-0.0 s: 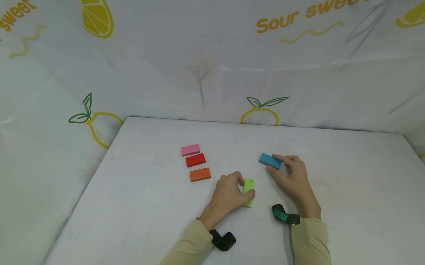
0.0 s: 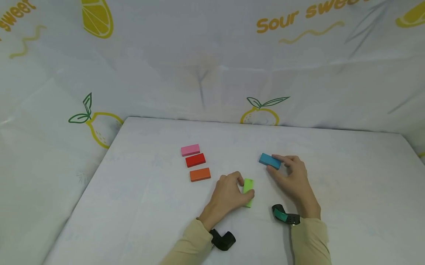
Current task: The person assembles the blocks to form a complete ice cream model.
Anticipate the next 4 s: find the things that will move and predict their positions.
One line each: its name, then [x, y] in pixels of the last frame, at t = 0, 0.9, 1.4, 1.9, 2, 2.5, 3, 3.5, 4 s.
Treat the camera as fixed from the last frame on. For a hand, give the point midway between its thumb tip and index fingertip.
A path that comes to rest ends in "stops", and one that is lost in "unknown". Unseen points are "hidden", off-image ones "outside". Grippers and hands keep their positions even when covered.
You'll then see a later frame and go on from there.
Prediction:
blue block: [270, 161] [258, 166] [250, 168] [249, 169] [249, 169] [246, 169] stops
right hand: [277, 163] [264, 168] [256, 170] [257, 170] [258, 171] [255, 172] stops

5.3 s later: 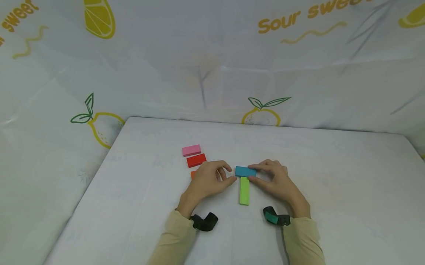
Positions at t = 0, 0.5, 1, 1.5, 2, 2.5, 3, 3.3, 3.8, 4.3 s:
orange block: [194, 174] [194, 174] [194, 174] [201, 175] [211, 171] [220, 167] [222, 165] [222, 165] [223, 164] [227, 164]
left hand: [238, 177] [217, 173] [209, 177] [204, 177] [214, 173] [223, 168] [222, 164] [222, 166] [223, 164] [225, 163]

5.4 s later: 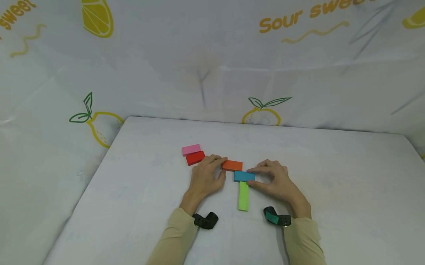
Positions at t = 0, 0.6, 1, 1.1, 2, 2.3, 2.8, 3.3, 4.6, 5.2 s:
orange block: [232, 166] [233, 166] [236, 166] [236, 166] [238, 166] [242, 166] stops
left hand: [230, 165] [230, 163] [233, 164] [234, 164] [235, 165] [238, 165] stops
right hand: [253, 180] [259, 179] [259, 181] [259, 181] [259, 181] [260, 181] [260, 181] [259, 181] [260, 181] [261, 171]

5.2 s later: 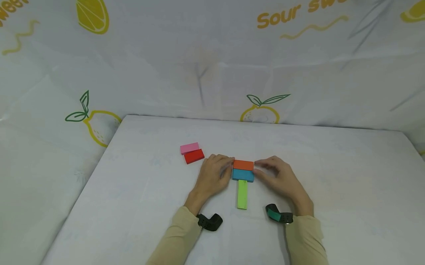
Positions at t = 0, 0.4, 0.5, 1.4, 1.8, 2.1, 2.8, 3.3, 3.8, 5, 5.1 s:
red block: [194, 156] [194, 156] [194, 156] [194, 156] [195, 157] [194, 156] [200, 156] [207, 156] [211, 157] [222, 157] [222, 157]
left hand: [238, 163] [236, 163] [235, 163] [200, 153] [197, 156] [196, 157] [202, 157] [208, 157] [213, 157] [224, 157] [225, 157]

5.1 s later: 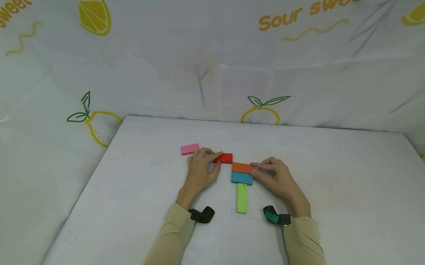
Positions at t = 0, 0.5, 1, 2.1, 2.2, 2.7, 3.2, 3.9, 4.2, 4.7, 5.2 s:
red block: [223, 158] [225, 159] [227, 160] [230, 160] [230, 160] [233, 160] [235, 161] [236, 160] [238, 160] stops
left hand: [226, 158] [227, 158] [230, 160] [226, 158] [226, 158] [229, 158] [231, 158] [232, 159] [235, 159] stops

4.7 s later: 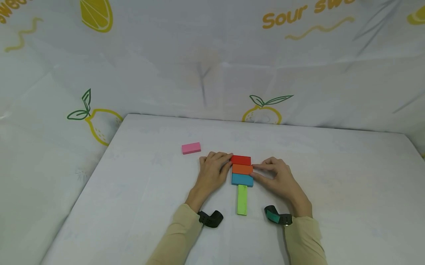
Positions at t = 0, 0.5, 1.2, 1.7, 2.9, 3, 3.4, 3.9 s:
left hand: [238, 160] [238, 160] [239, 160] [238, 160] [237, 158] [234, 155] [216, 150] [205, 149]

